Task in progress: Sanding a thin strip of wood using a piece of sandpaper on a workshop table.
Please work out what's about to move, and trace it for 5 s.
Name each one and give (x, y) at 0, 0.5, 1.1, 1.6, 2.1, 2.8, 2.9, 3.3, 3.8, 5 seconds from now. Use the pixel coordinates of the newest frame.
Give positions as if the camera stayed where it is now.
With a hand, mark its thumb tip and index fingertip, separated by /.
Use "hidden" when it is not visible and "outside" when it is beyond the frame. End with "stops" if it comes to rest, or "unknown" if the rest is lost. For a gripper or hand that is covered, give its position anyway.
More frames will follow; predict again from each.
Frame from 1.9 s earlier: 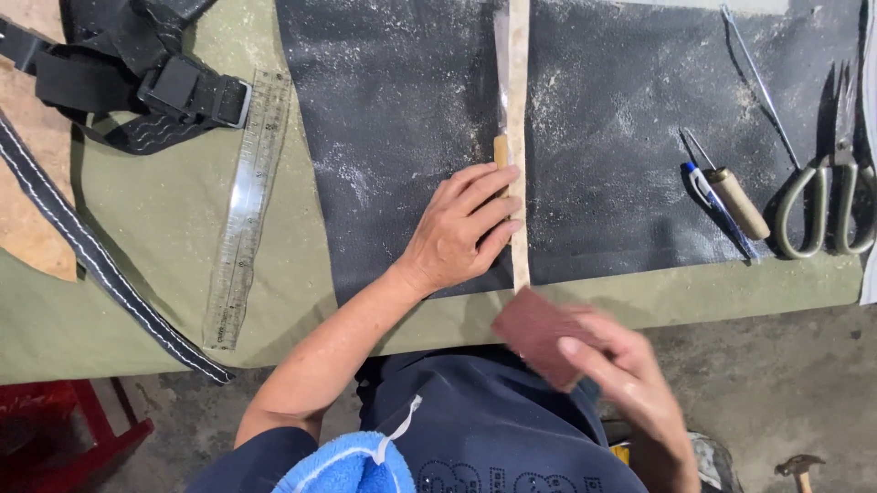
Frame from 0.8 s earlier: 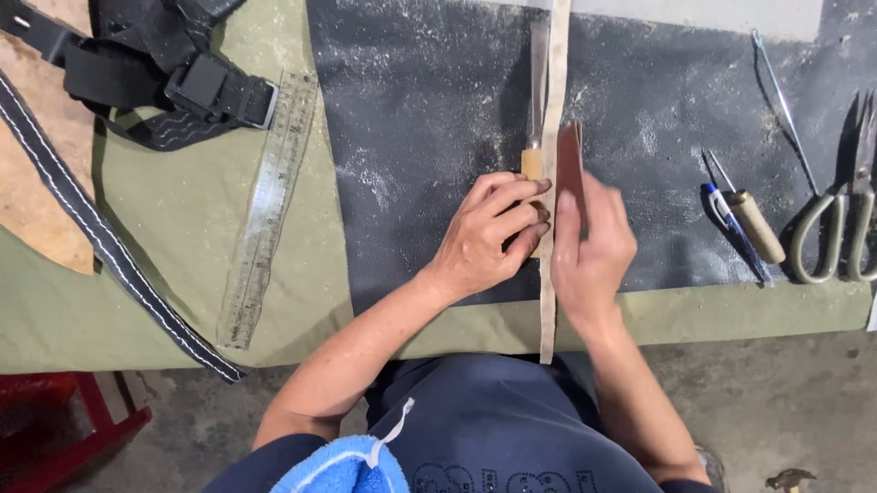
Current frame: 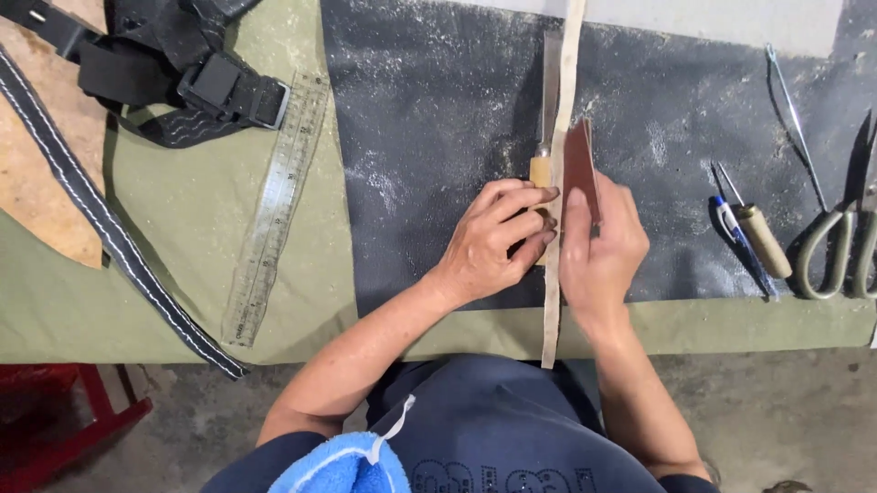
reddish-brown folded sandpaper: (581, 171) (573, 213) (573, 251) (576, 189) (577, 168) (576, 245) (579, 183) (581, 215) (578, 198) (570, 258)
thin pale wood strip: (558, 164) (553, 164) (549, 173) (551, 182) (552, 178) (561, 182) (565, 183) (561, 187) (558, 185) (549, 179)
right hand: (578, 188)/(575, 175) (569, 225)/(568, 207) (569, 267)/(566, 254) (574, 202)/(571, 189) (572, 188)/(570, 165) (577, 259)/(572, 240) (574, 194)/(573, 175) (577, 225)/(572, 208) (576, 208)/(572, 194) (567, 276)/(565, 263)

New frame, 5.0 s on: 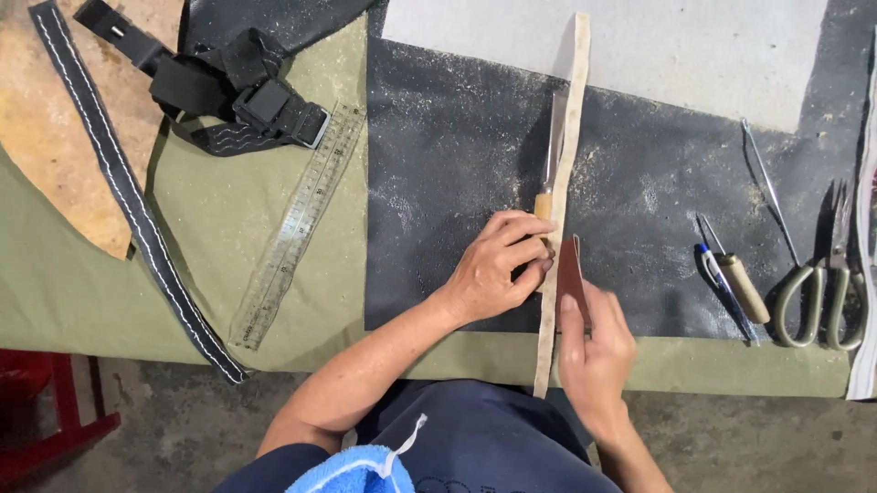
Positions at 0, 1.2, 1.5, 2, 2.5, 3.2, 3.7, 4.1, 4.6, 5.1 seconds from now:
reddish-brown folded sandpaper: (571, 281) (579, 226) (615, 349) (659, 277) (584, 151) (666, 259) (641, 409) (628, 416) (528, 375) (524, 322)
thin pale wood strip: (559, 203) (570, 196) (575, 201) (584, 212) (572, 228) (612, 359) (580, 441) (488, 400) (525, 310) (559, 271)
left hand: (549, 259)/(539, 261) (551, 252)/(549, 255) (551, 255)/(552, 260) (577, 403)/(559, 407) outside (561, 363)/(553, 338) (492, 395)/(495, 390) (479, 384)/(476, 381) (498, 238)/(507, 241) (542, 159)/(558, 159)
right hand: (568, 297)/(566, 285) (581, 243)/(580, 224) (626, 366)/(625, 349) (677, 290)/(672, 281) (601, 152)/(597, 154) (687, 276)/(684, 264) (668, 431)/(656, 411) (656, 437)/(641, 421) (545, 377)/(532, 371) (542, 333)/(531, 333)

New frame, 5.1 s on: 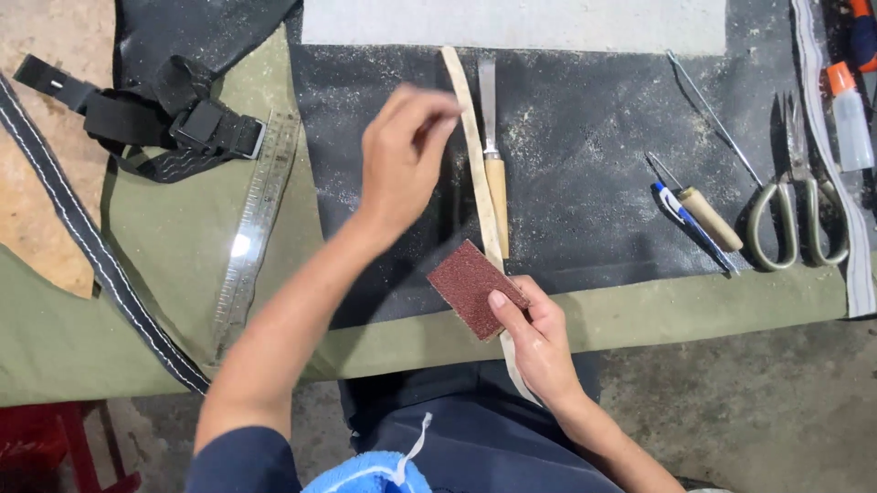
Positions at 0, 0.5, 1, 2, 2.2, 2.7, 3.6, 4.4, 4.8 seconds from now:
reddish-brown folded sandpaper: (476, 289) (473, 277) (480, 275) (555, 244) (529, 176) (531, 217) (534, 248) (522, 202) (519, 202)
thin pale wood strip: (489, 226) (485, 200) (489, 191) (511, 168) (511, 170) (508, 170) (504, 167) (502, 191) (499, 190)
left hand: (451, 120)/(465, 116) (469, 155)/(470, 115) (486, 177)/(486, 170) (512, 205)/(511, 188) (515, 210)/(511, 190) (513, 213)/(507, 195) (502, 215)/(503, 198) (512, 237)/(500, 216) (508, 236)/(498, 217)
right hand: (494, 296)/(486, 300) (492, 283)/(484, 285) (495, 279)/(488, 285) (559, 265)/(566, 246) (524, 203)/(531, 183) (529, 231)/(525, 215) (533, 266)/(536, 248) (515, 225)/(517, 204) (510, 226)/(514, 204)

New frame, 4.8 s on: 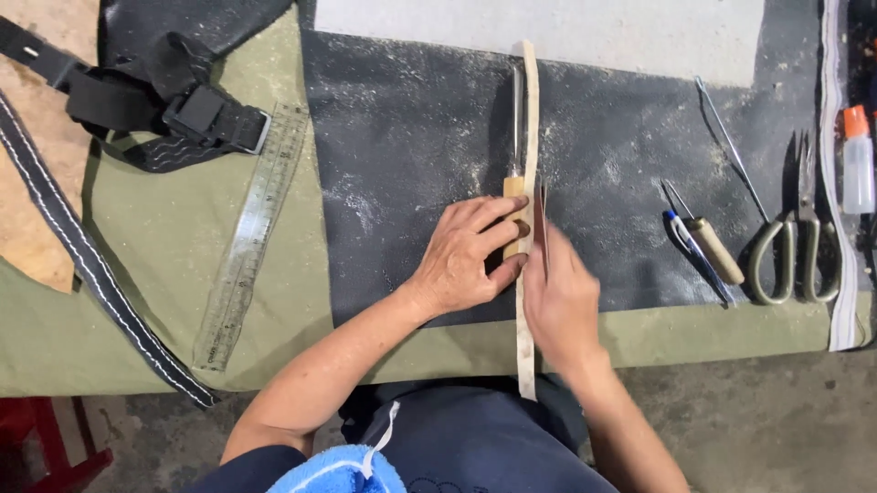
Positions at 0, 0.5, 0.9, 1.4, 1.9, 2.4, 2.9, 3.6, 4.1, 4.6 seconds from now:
reddish-brown folded sandpaper: (541, 227) (541, 276) (544, 280) (549, 239) (549, 210) (540, 272) (556, 165) (571, 140) (546, 201) (546, 215)
thin pale wood strip: (528, 219) (529, 217) (530, 214) (531, 209) (531, 210) (531, 214) (524, 221) (514, 203) (527, 204) (528, 197)
right hand: (531, 251)/(535, 227) (538, 287)/(540, 261) (544, 298)/(545, 271) (548, 257)/(546, 235) (545, 239)/(541, 223) (533, 290)/(531, 272) (582, 166)/(565, 172) (583, 149)/(550, 153) (545, 219)/(547, 200) (539, 239)/(538, 227)

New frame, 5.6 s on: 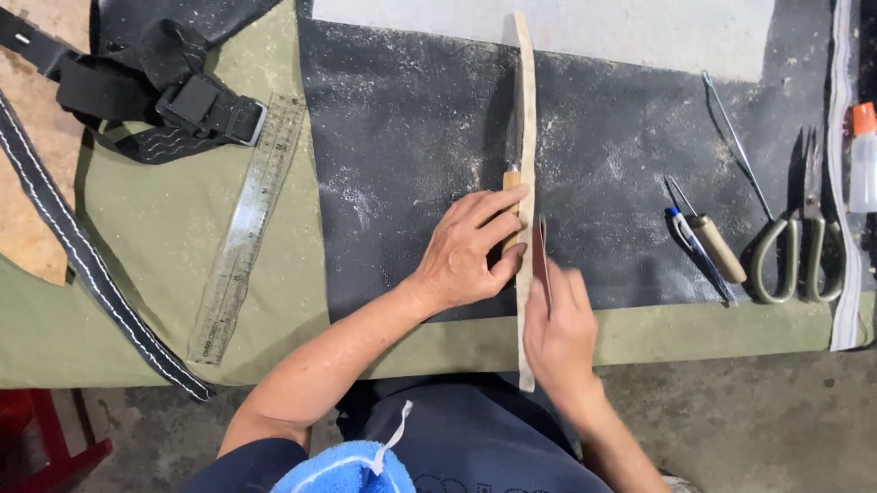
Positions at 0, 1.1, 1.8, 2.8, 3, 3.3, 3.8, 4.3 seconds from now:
reddish-brown folded sandpaper: (541, 262) (542, 236) (591, 353) (599, 382) (594, 378) (599, 359) (602, 385) (622, 421)
left hand: (522, 245)/(518, 230) (527, 248)/(519, 235) (517, 249)/(522, 235) (602, 325)/(616, 305) (586, 298)/(619, 298) (588, 292)/(618, 293) (601, 313)/(641, 310) (528, 296)/(567, 287)
right hand: (535, 276)/(535, 252) (539, 260)/(536, 243) (605, 366)/(589, 350) (610, 351)/(616, 348) (607, 346)/(627, 332) (611, 327)/(620, 334) (618, 342)/(627, 339) (618, 386)/(608, 378)

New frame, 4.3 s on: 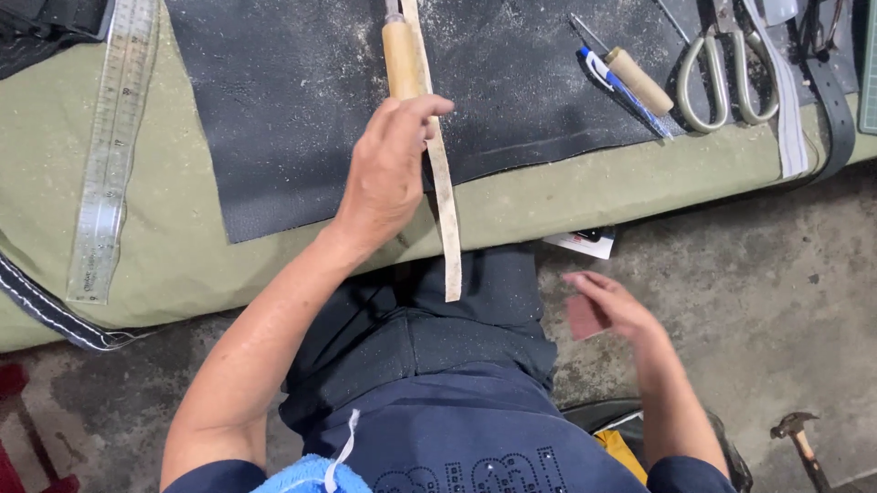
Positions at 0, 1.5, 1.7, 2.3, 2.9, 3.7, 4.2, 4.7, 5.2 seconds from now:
reddish-brown folded sandpaper: (588, 315) (583, 82) (573, 75) (452, 170) (432, 189) (452, 146) (421, 47) (427, 88) (426, 41)
thin pale wood strip: (425, 75) (430, 80) (428, 78) (424, 48) (423, 38) (416, 46) (422, 37) stops
left hand: (412, 125)/(451, 105) (431, 107)/(426, 69) (424, 98)/(422, 61) (410, 75)/(408, 31) (410, 79)/(400, 24) (407, 68)/(405, 54) (415, 82)/(403, 64) (414, 82)/(403, 64) (402, 68)/(397, 53)
right hand: (576, 277)/(569, 278) (568, 104)/(579, 75) (563, 94)/(567, 73) (459, 181)/(453, 169) (440, 200)/(439, 191) (454, 156)/(453, 143) (415, 71)/(418, 37) (421, 95)/(419, 64) (429, 70)/(428, 30)

